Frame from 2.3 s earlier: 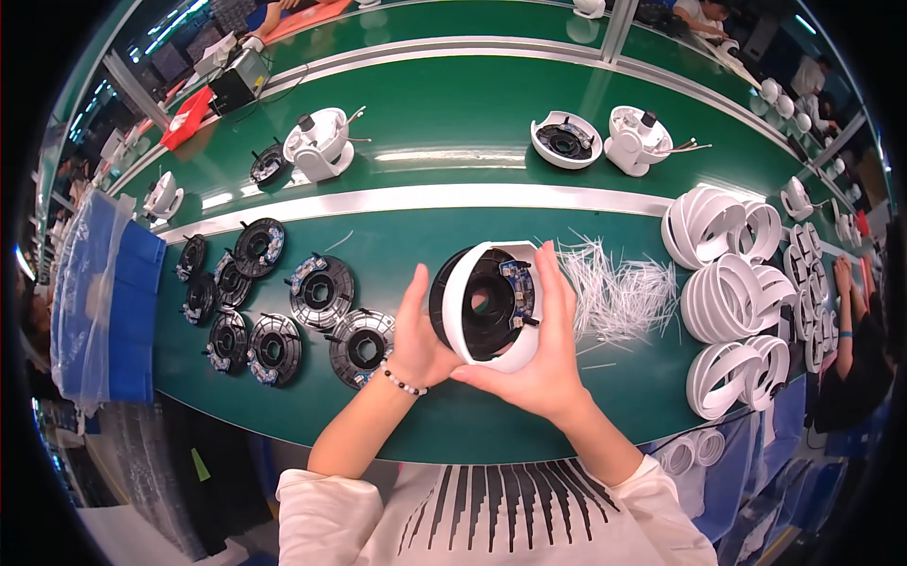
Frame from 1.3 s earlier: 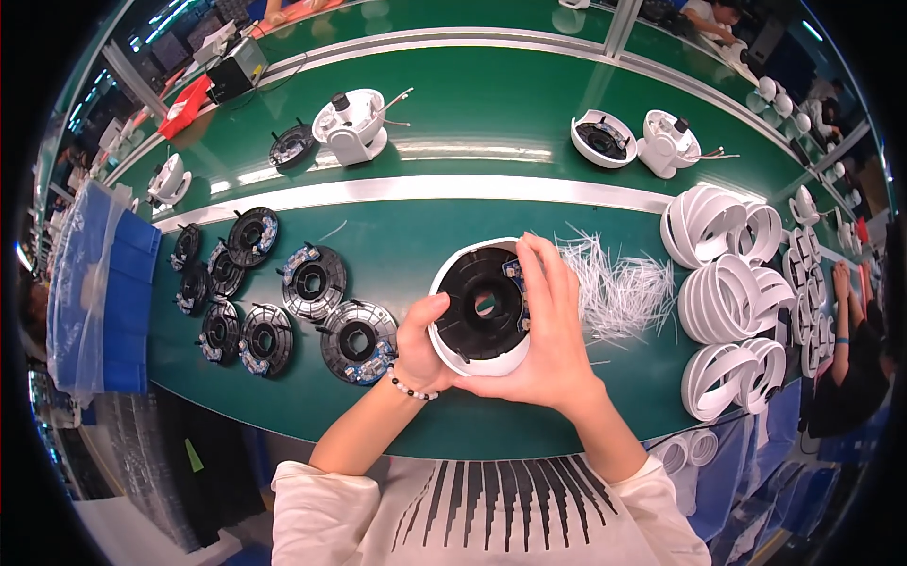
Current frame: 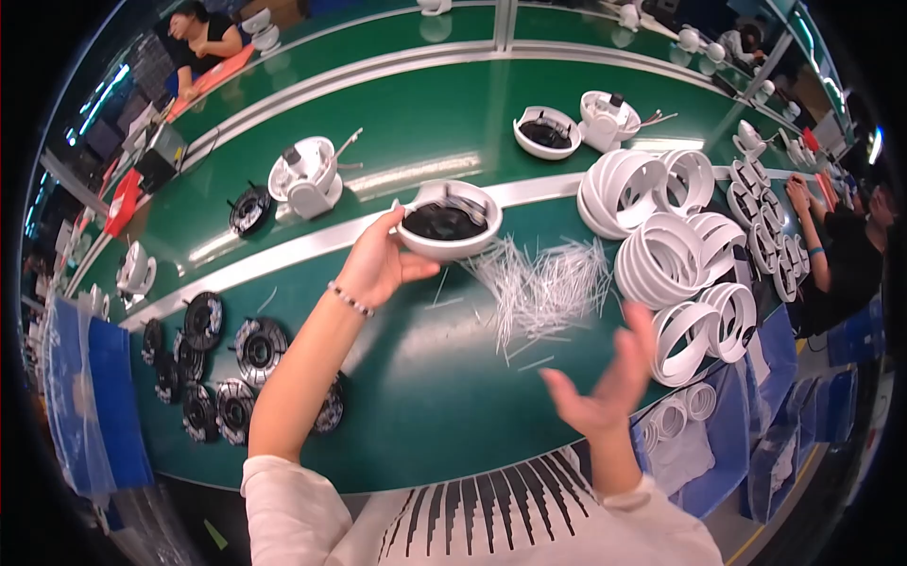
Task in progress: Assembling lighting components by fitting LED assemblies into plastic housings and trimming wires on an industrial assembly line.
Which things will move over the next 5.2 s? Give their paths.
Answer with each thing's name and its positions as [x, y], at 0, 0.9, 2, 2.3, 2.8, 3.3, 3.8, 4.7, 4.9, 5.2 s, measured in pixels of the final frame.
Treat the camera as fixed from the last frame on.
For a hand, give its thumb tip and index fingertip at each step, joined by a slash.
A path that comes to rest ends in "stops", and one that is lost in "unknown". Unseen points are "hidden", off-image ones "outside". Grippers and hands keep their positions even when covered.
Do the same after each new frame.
black LED disc: [445, 222] [468, 315] [619, 161] stops
white plastic housing ring: [448, 222] [465, 290] [621, 162] stops
black LED disc: [249, 209] [249, 209] [249, 209] [249, 209] [259, 210] [261, 442] [508, 476] [422, 536] [480, 549] [468, 445]
white plastic housing ring: [687, 342] [687, 342] [723, 355] [527, 352] [461, 384] [481, 353] [488, 364] [441, 464] [477, 460] [481, 388]
left hand: [399, 205]/[427, 216] [441, 250]/[476, 262] [502, 154]/[496, 167] [320, 156]/[306, 144] [323, 182]/[312, 164] [308, 349]/[289, 320] [407, 372]/[420, 315] [350, 411]/[414, 391] [381, 417]/[443, 402] [377, 364]/[432, 339]
right hand: [563, 365]/[632, 324] [471, 326]/[494, 229] [691, 383]/[712, 379] [554, 416]/[548, 413] [475, 432]/[451, 346] [479, 404]/[495, 292] [459, 423]/[532, 295] [479, 505]/[477, 416] [494, 511]/[511, 388] [507, 467]/[502, 307]

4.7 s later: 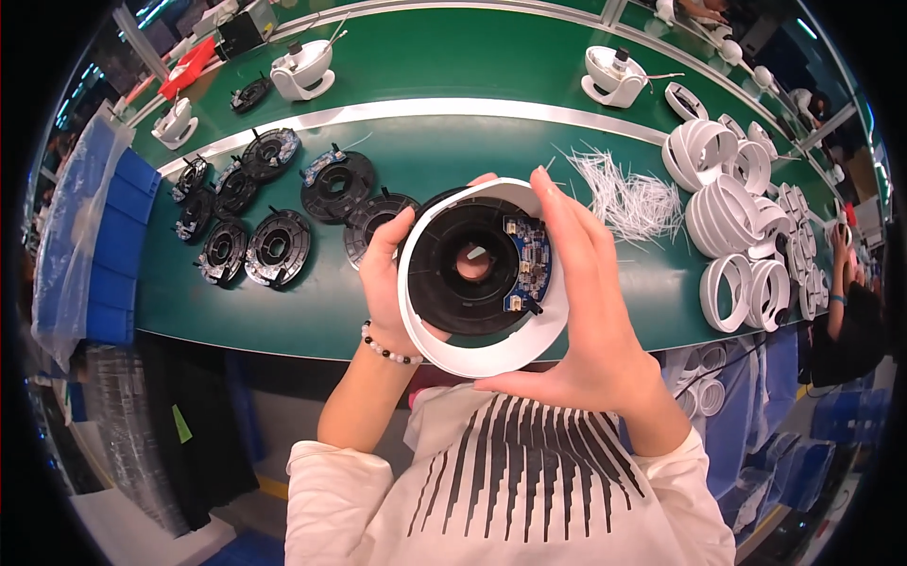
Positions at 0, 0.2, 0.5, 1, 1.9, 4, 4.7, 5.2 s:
black LED disc: [476, 262] [504, 278] [487, 235] [486, 210] [491, 209] [566, 97] [693, 122] [693, 122]
white plastic housing ring: [482, 277] [510, 283] [521, 229] [507, 217] [501, 219] [567, 95] [693, 121] [693, 121]
black LED disc: [251, 95] [251, 95] [251, 95] [251, 95] [251, 95] [251, 95] [251, 95] [414, 77]
white plastic housing ring: [726, 291] [726, 291] [726, 291] [726, 291] [726, 291] [726, 285] [659, 246] [579, 209]
left hand: [393, 210]/[475, 188] [424, 225]/[501, 210] [431, 186]/[494, 175] [448, 154]/[490, 144] [440, 153]/[498, 125] [561, 74]/[547, 74] outside/[374, 0] [414, 77]/[398, 63]
right hand: [499, 371]/[551, 189] [515, 381]/[582, 193] [546, 317]/[574, 145] [529, 264]/[544, 118] [529, 254]/[561, 96] [710, 299]/[724, 300] unknown

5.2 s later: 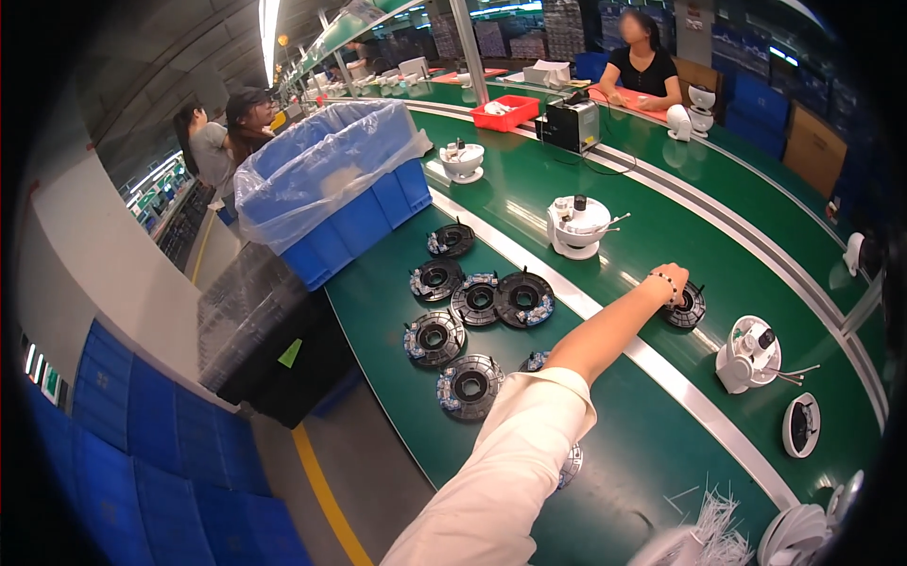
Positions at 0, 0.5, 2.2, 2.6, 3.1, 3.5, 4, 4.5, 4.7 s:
black LED disc: [683, 306] [702, 346] [695, 489] [687, 518] [677, 534] [743, 532] [761, 388] [795, 443] [795, 443]
white plastic housing ring: [666, 552] [618, 529] [722, 530] [700, 528] [686, 538] [742, 532] [760, 388] [796, 442] [796, 442]
white plastic housing ring: hidden outside outside outside outside outside outside [602, 559] [584, 547]
left hand: [683, 305]/[679, 279] [660, 327]/[668, 303] [646, 516]/[675, 472] [650, 446]/[680, 472] [638, 451]/[674, 491] [697, 461]/[713, 462] [745, 338]/[734, 332] [592, 427]/[626, 413] [548, 447]/[586, 423]
right hand: outside outside/[577, 549] outside/[737, 511] [598, 546]/[712, 499] [608, 565]/[698, 492] [633, 556]/[729, 534] outside outside outside

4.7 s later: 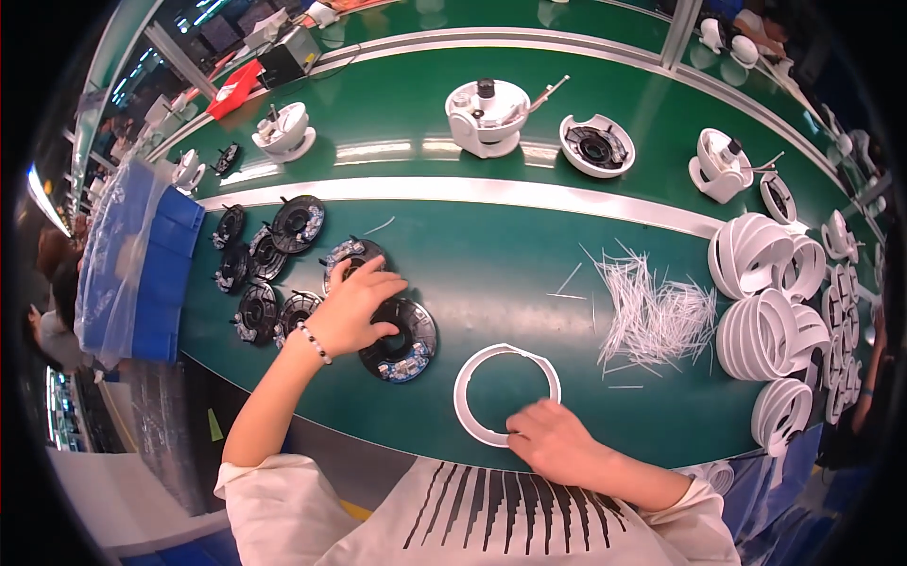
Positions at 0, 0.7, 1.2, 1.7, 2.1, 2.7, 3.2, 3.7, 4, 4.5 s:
black LED disc: [397, 340] [442, 264] [467, 261] [498, 308] [538, 313] [533, 283] [494, 307] [489, 314] [491, 313] [525, 294]
white plastic housing ring: [507, 395] [516, 387] [524, 367] [509, 315] [531, 316] [530, 285] [502, 306] [488, 316] [493, 318] [528, 296]
left hand: [392, 331]/[406, 287] [415, 242]/[422, 233] [428, 240]/[438, 225] [436, 269]/[500, 257] [462, 259]/[523, 275] [456, 282]/[495, 235] [402, 255]/[476, 241] [418, 262]/[487, 243] [393, 265]/[494, 257] [466, 267]/[510, 243]
right hand: [521, 451]/[515, 433] [515, 445]/[526, 343] [525, 419]/[563, 315] [494, 378]/[566, 253] [504, 384]/[546, 258] [485, 366]/[523, 241] [488, 376]/[536, 224] [477, 378]/[523, 239] [491, 371]/[512, 238] [489, 362]/[555, 248]

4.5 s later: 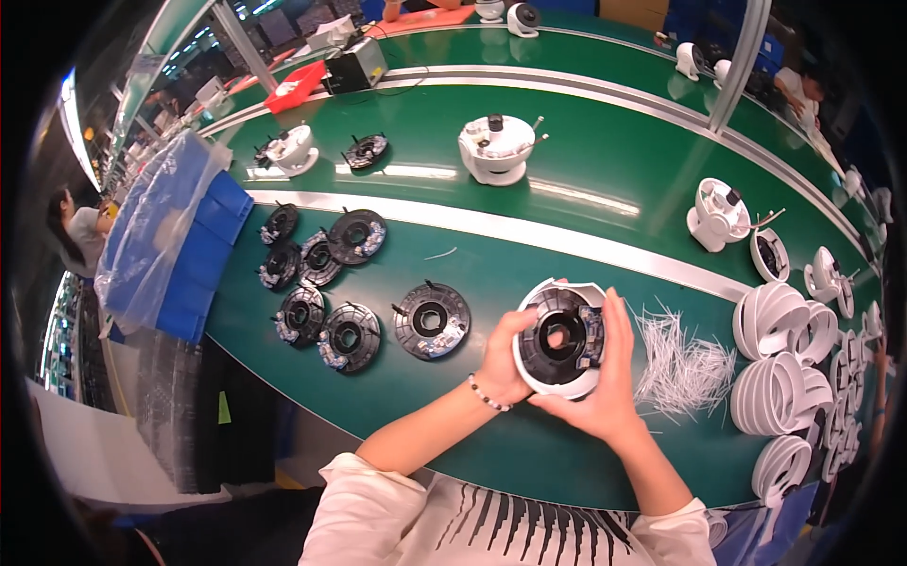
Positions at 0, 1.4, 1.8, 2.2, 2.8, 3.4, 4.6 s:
black LED disc: [558, 337] [470, 160] stops
white plastic housing ring: [561, 338] [470, 159] stops
black LED disc: [431, 320] [431, 320] [429, 319] [494, 325] [532, 314] [502, 303] [504, 320]
white plastic housing ring: hidden hidden hidden [785, 399] [750, 393] [555, 413] [511, 326]
left hand: [531, 308]/[567, 290] [400, 227]/[400, 203] [429, 304]/[431, 277] [448, 294]/[451, 285] [490, 302]/[492, 280] [474, 298]/[474, 277] [477, 292]/[522, 294]

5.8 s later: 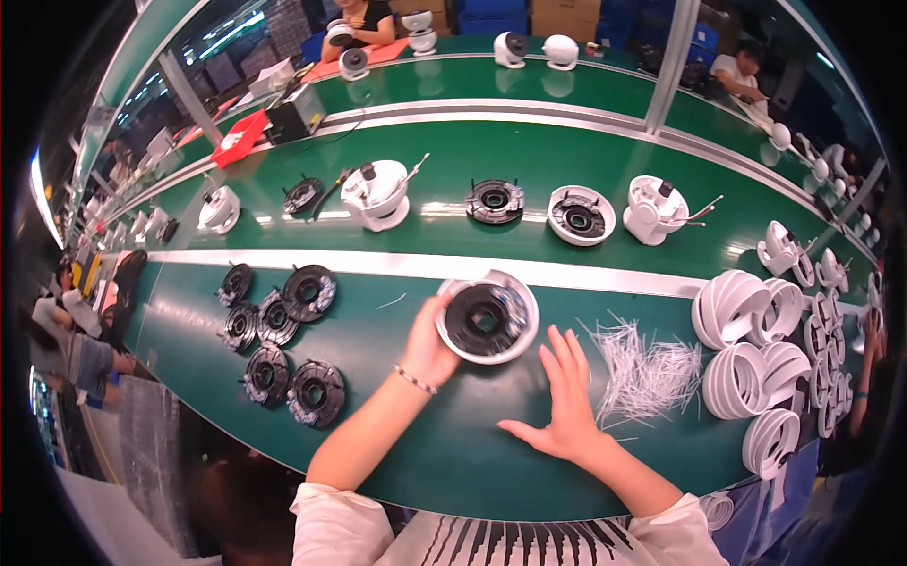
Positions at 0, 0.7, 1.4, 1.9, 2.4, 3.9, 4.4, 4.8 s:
black LED disc: [485, 318] [464, 205] [489, 205] stops
white plastic housing ring: [488, 317] [463, 205] [490, 203] stops
black LED disc: [495, 201] [495, 201] [564, 214] [461, 343] [454, 354] [454, 354] [432, 355] [390, 358]
left hand: [445, 293]/[469, 285] [420, 200]/[416, 200] [559, 218]/[561, 216] [471, 389]/[455, 365] [389, 207]/[375, 207] [434, 335]/[418, 304] [418, 334]/[410, 321] [398, 240]/[390, 224]
right hand: [507, 422]/[543, 347] [551, 449]/[568, 416] [571, 444]/[581, 420] [564, 451]/[566, 435] [552, 439]/[554, 423] [680, 419]/[691, 410] [745, 401]/[758, 387] [756, 413]/[764, 406]

